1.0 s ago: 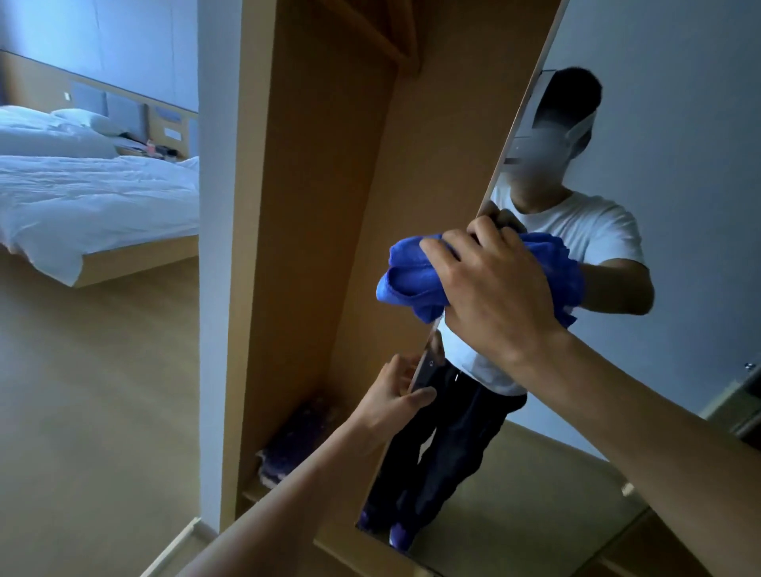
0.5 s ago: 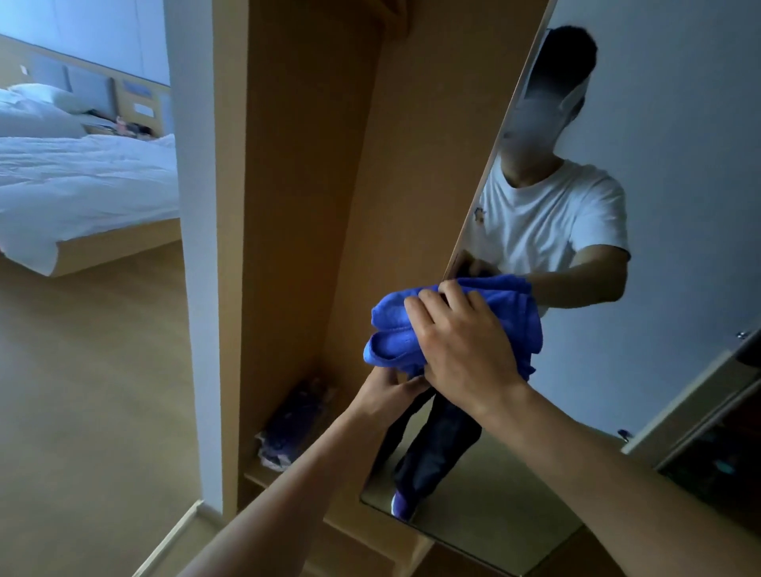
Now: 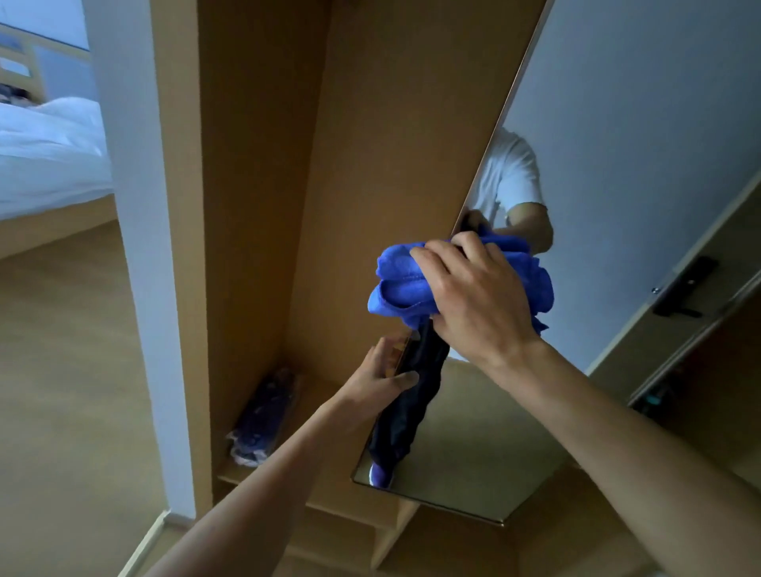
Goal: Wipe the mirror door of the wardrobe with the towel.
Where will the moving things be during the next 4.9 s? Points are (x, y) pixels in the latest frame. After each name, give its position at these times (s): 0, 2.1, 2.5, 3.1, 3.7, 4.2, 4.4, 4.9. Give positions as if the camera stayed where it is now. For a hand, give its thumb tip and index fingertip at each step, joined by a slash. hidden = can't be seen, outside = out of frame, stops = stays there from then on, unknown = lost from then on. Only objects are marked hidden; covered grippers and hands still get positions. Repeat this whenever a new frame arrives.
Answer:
blue towel: (452, 285) (421, 395) (396, 431) (397, 433) (383, 475) (376, 491) (374, 497) (366, 534)
framed mirror door: (565, 285) hidden (481, 360) (484, 357) (451, 392) (441, 412) (435, 421) (441, 428)
right hand: (439, 302)/(427, 267) (414, 407)/(395, 377) (380, 443)/(375, 419) (379, 440)/(372, 419) (363, 483)/(362, 457) (352, 501)/(353, 478) (350, 503)/(350, 486) (354, 538)/(348, 512)

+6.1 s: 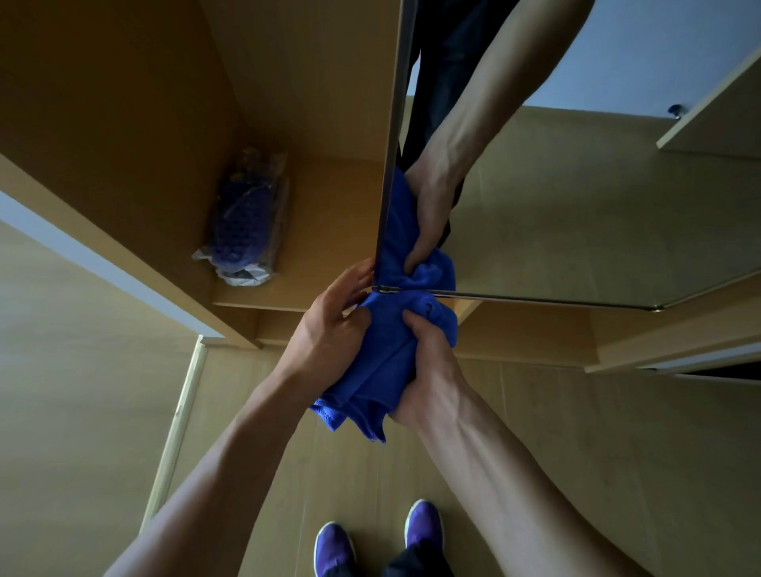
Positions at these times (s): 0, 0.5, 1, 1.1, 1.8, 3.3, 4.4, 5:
blue towel: (384, 359) (448, 347) (407, 334) (405, 334) (504, 346) (580, 356) (691, 368) outside
framed mirror door: (571, 143) (586, 143) (585, 140) (583, 138) (581, 130) (545, 121) (753, 81) outside
left hand: (358, 318)/(384, 264) (380, 294)/(373, 255) (381, 300)/(386, 261) (379, 300)/(392, 266) (402, 307)/(387, 279) (482, 348)/(432, 301) outside outside
right hand: (399, 311)/(368, 317) (471, 311)/(453, 313) (398, 313)/(397, 309) (399, 313)/(395, 310) (510, 320)/(498, 318) (588, 333)/(573, 332) (681, 343)/(700, 340) outside

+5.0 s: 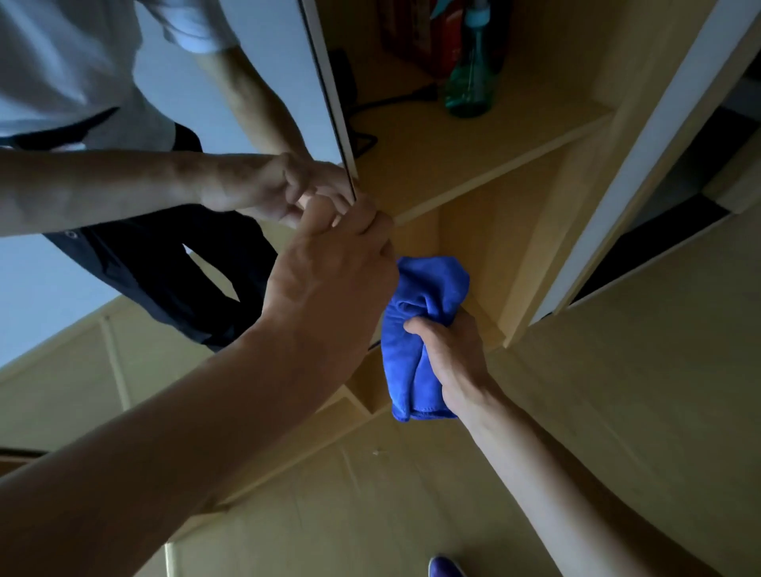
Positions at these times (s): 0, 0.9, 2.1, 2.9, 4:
blue towel: (421, 333) (432, 317) (433, 307) (436, 248) (438, 62)
framed mirror door: (178, 208) (67, 148) outside hidden hidden
left hand: (383, 294)/(370, 248) (366, 234)/(373, 190) (304, 80)/(325, 13) outside unknown
right hand: (411, 325)/(410, 321) (417, 304)/(417, 300) (409, 281)/(415, 274) (403, 210)/(414, 186) outside

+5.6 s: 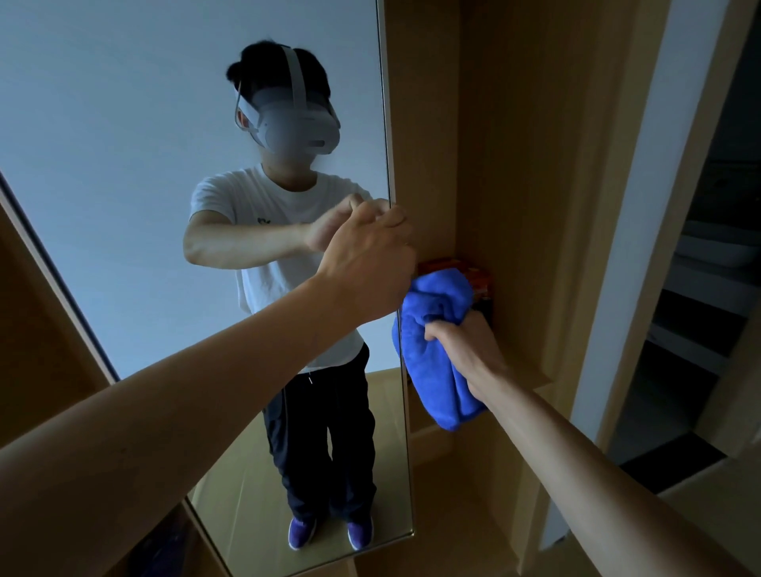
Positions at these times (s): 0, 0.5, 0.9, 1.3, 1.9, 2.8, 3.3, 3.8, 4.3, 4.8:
blue towel: (440, 345) (441, 339) (441, 305) (441, 263) (440, 199) (428, 154) (435, 198) (434, 119) (434, 103) (435, 62)
framed mirror door: (238, 256) (227, 252) (218, 248) (208, 245) (213, 245) (196, 222) (203, 219) (218, 227) (227, 214) (203, 174)
right hand: (427, 329)/(434, 335) (426, 315)/(429, 321) (426, 274)/(434, 292) (428, 236)/(436, 252) (425, 171)/(435, 185) (416, 127)/(422, 138) (422, 170)/(435, 175) (421, 87)/(432, 94) (415, 70)/(426, 76) (414, 33)/(442, 27)

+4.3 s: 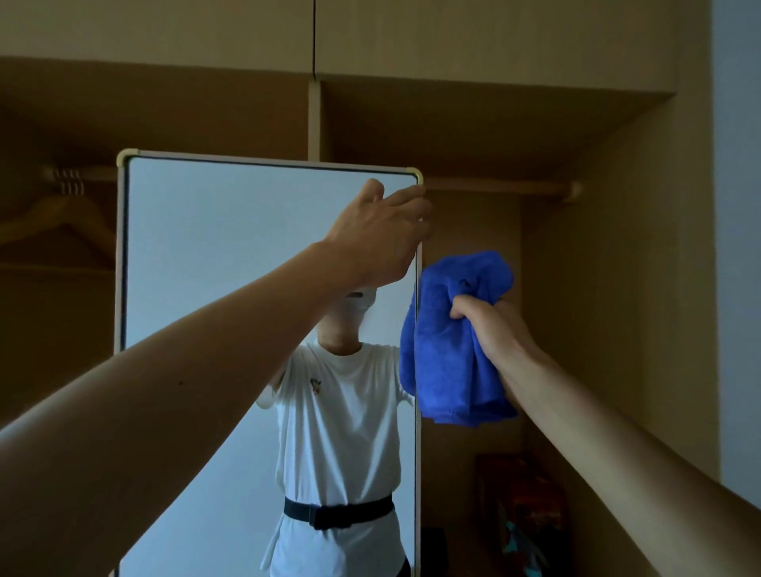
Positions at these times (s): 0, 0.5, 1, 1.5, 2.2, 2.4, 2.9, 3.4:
blue towel: (463, 339) (463, 312) (463, 275) (466, 270) (451, 165) (430, 154) (323, 141) (202, 137)
framed mirror door: (271, 410) (264, 376) (264, 365) (267, 353) (275, 347) (276, 341) (255, 329) (268, 326)
left hand: (412, 240)/(427, 224) (418, 203)/(433, 182) (404, 187)/(417, 149) (381, 184)/(383, 150) (366, 184)/(371, 147) (309, 166)/(309, 155) (208, 135)/(210, 174) (107, 155)/(136, 156)
right hand: (448, 313)/(456, 319) (448, 289)/(468, 290) (448, 249)/(462, 249) (450, 251)/(455, 247) (425, 143)/(435, 157) (408, 142)/(418, 152) (301, 129)/(316, 142) (175, 127)/(206, 138)

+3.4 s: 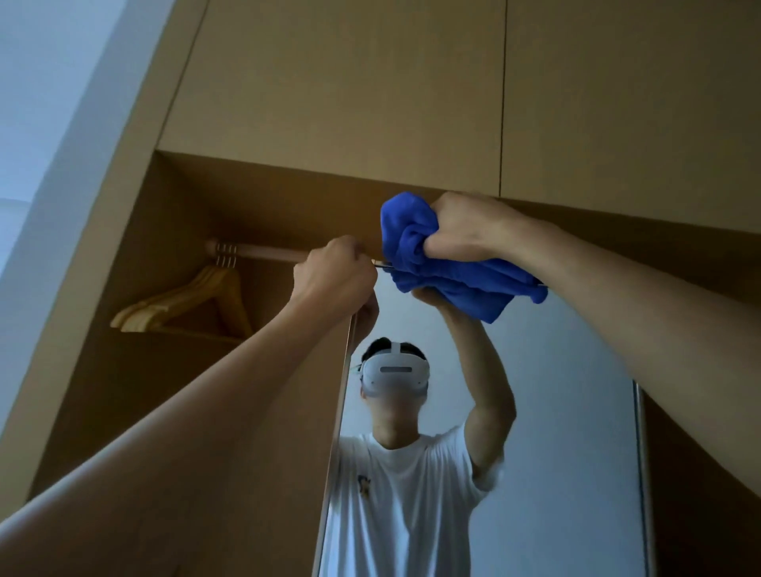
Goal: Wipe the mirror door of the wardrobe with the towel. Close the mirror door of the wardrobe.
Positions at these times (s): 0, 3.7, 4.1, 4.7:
blue towel: (440, 252) hidden outside hidden
framed mirror door: (487, 446) outside outside outside
left hand: (354, 259)/(363, 258) outside outside outside

